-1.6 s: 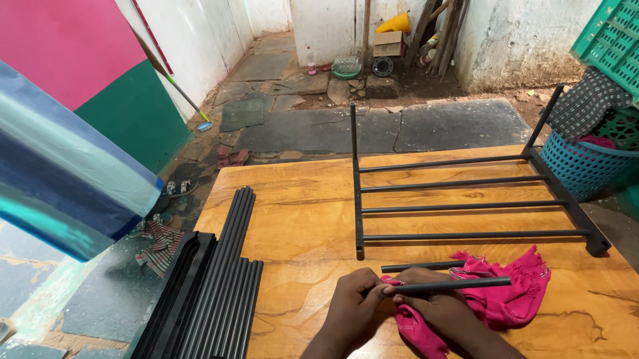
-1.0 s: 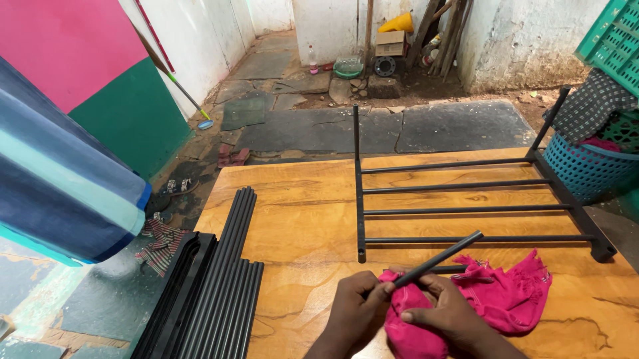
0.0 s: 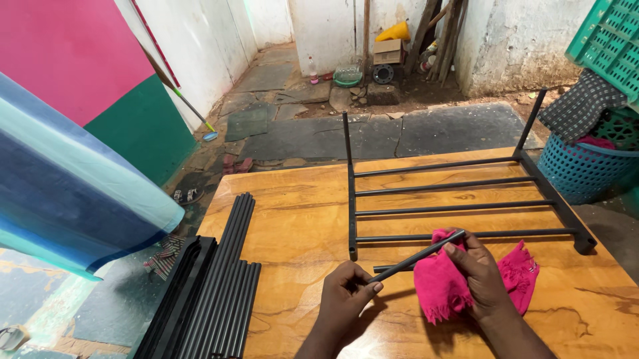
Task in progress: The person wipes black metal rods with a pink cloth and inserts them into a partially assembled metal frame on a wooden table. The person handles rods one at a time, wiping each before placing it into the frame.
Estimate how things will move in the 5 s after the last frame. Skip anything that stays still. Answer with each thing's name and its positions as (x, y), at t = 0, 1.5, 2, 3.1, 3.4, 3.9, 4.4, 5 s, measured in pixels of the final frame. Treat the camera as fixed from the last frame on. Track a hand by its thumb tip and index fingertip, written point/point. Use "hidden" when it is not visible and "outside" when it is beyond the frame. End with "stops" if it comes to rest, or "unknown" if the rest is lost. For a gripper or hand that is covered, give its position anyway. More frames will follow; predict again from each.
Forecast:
pink fringed cloth: (454, 282) (476, 293) (467, 293) (470, 293) (471, 291) (470, 289) (469, 290) (444, 292)
short black metal rod: (417, 257) (434, 253) (431, 248) (440, 258) (437, 257) (435, 254) (420, 264) (412, 263)
left hand: (380, 287)/(370, 285) (410, 312)/(435, 305) (426, 278)/(438, 277) (384, 291)/(387, 282) (385, 288)/(385, 281) (386, 295)/(383, 285) (366, 272)/(372, 284) (364, 275)/(370, 271)
right hand: (450, 247)/(447, 235) (392, 282)/(395, 281) (392, 281)/(394, 280) (395, 278)/(394, 272) (397, 280)/(397, 269) (392, 283)/(398, 277) (401, 275)/(401, 271) (426, 254)/(420, 255)

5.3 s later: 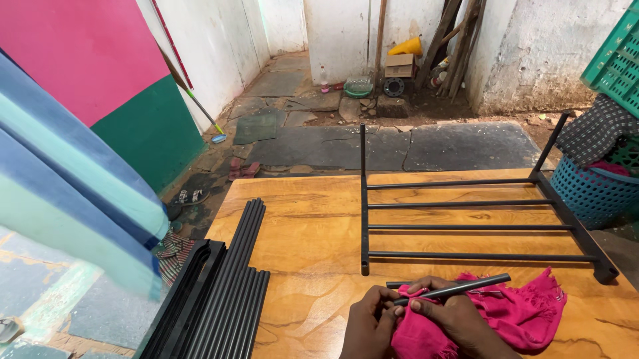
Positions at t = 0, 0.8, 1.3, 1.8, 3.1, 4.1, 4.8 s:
pink fringed cloth: (489, 313) (491, 313) (485, 309) (488, 311) (488, 312) (447, 312) (482, 311)
short black metal rod: (451, 290) (436, 288) (447, 287) (442, 289) (435, 275) (436, 272) (446, 287)
left hand: (398, 308)/(399, 301) (380, 290)/(383, 287) (402, 312)/(400, 304) (396, 306)/(392, 298) (390, 304)/(385, 295) (392, 300)/(393, 298) (396, 299)/(396, 312)
right hand: (411, 304)/(410, 295) (415, 298)/(414, 286) (415, 312)/(402, 284) (417, 311)/(401, 284) (421, 300)/(417, 282) (431, 280)/(429, 272) (414, 304)/(411, 287)

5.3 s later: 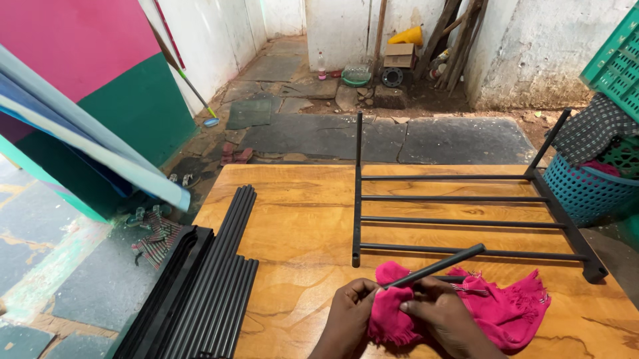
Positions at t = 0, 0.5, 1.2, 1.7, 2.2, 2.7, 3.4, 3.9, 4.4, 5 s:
pink fringed cloth: (474, 307) (472, 309) (474, 310) (473, 311) (473, 311) (445, 298) (481, 304) (477, 312) (475, 308) (452, 294)
short black metal rod: (433, 268) (435, 264) (434, 264) (431, 261) (446, 268) (429, 273) (433, 277) (451, 289) (433, 277) (423, 271)
left hand: (381, 288)/(387, 290) (385, 291)/(388, 296) (386, 292)/(390, 297) (387, 297)/(389, 307) (392, 299)/(393, 306) (385, 300)/(384, 294) (378, 291)/(385, 319) (389, 297)/(395, 309) (381, 292)/(376, 286) (368, 277)/(371, 297)
right hand: (405, 307)/(398, 284) (401, 301)/(394, 287) (399, 302)/(393, 294) (393, 310)/(391, 298) (399, 303)/(395, 292) (438, 271)/(435, 276) (428, 282)/(425, 275) (398, 311)/(396, 290) (415, 286)/(410, 284) (461, 265)/(452, 252)

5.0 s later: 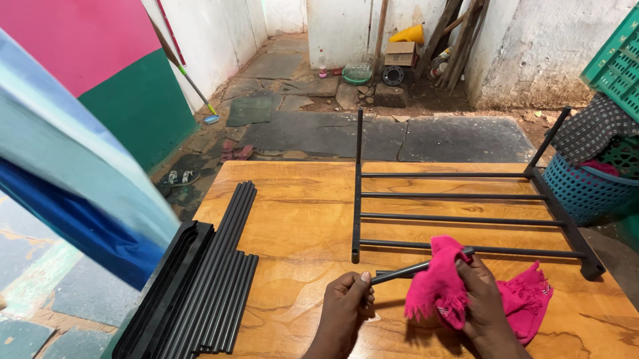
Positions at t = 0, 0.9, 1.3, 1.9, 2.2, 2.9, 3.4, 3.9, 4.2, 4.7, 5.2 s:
pink fringed cloth: (449, 289) (451, 287) (475, 309) (458, 291) (460, 288) (458, 292) (449, 303) (444, 297) (443, 303) (441, 304) (425, 311)
short black metal rod: (420, 266) (424, 269) (423, 253) (424, 273) (423, 270) (416, 282) (402, 294) (400, 289) (397, 272) (411, 278) (273, 259)
left hand: (365, 272)/(368, 292) (387, 296)/(377, 291) (394, 303)/(395, 297) (386, 296)/(382, 292) (378, 286)/(383, 302) (391, 298)/(390, 292) (398, 309)/(396, 293) (383, 312)/(390, 294) (383, 298)/(385, 283) (382, 304)/(384, 289) (264, 299)/(256, 290)
right hand: (458, 260)/(449, 248) (458, 261)/(451, 251) (399, 296)/(399, 284) (467, 258)/(460, 250) (472, 255)/(467, 246) (460, 256)/(460, 253) (440, 268)/(440, 263) (449, 261)/(445, 258) (434, 265)/(437, 254) (433, 265)/(423, 270) (413, 279)/(407, 278)

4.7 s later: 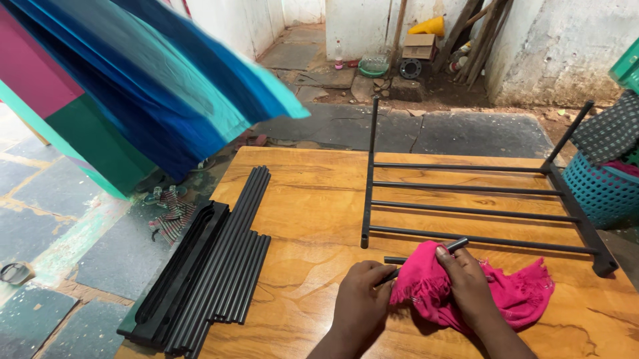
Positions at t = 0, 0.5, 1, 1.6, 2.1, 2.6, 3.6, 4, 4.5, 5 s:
pink fringed cloth: (449, 289) (434, 296) (431, 299) (435, 304) (475, 298) (472, 307) (463, 293) (457, 284) (472, 295) (481, 297)
short black metal rod: (421, 262) (288, 236) (251, 265) (250, 266) (246, 272) stops
short black metal rod: (401, 261) (401, 261) (401, 261) (401, 261) (401, 261) (401, 264) (399, 253) (397, 249) (411, 256) (372, 237)
left hand: (391, 283)/(394, 270) (279, 271)/(271, 263) (244, 293)/(236, 285) (245, 300)/(236, 290) (284, 293)/(279, 288) (373, 257)/(371, 258) (377, 260)/(385, 255) (377, 255)/(384, 257) (376, 257)/(384, 256) (332, 228)/(340, 238)
right hand: (443, 252)/(433, 257) (423, 264)/(417, 264) (422, 268)/(420, 266) (422, 268)/(421, 267) (422, 357)/(418, 356) (448, 331)/(450, 332) (398, 281)/(400, 252) (399, 277)/(415, 235) (394, 273)/(393, 253) (423, 267)/(420, 244)

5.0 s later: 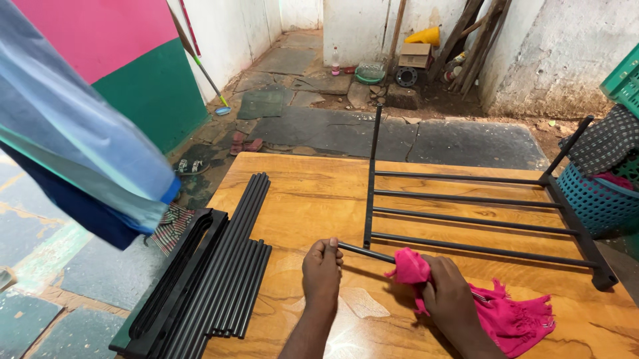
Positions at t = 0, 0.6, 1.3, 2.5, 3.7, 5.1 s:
pink fringed cloth: (484, 311) (480, 280) (442, 302) (436, 303) (489, 285) (472, 309)
short black metal rod: (384, 258) (441, 264) (422, 235) (445, 255) (439, 260) (444, 284)
left hand: (333, 240)/(341, 250) (403, 286)/(395, 290) (398, 286)/(399, 294) (403, 288)/(418, 289) (396, 276)/(388, 293) (397, 284)/(399, 289)
right hand: (425, 280)/(422, 257) (491, 259)/(479, 254) (410, 290)/(401, 270) (406, 291)/(405, 280) (518, 250)/(528, 245) (402, 299)/(401, 276)

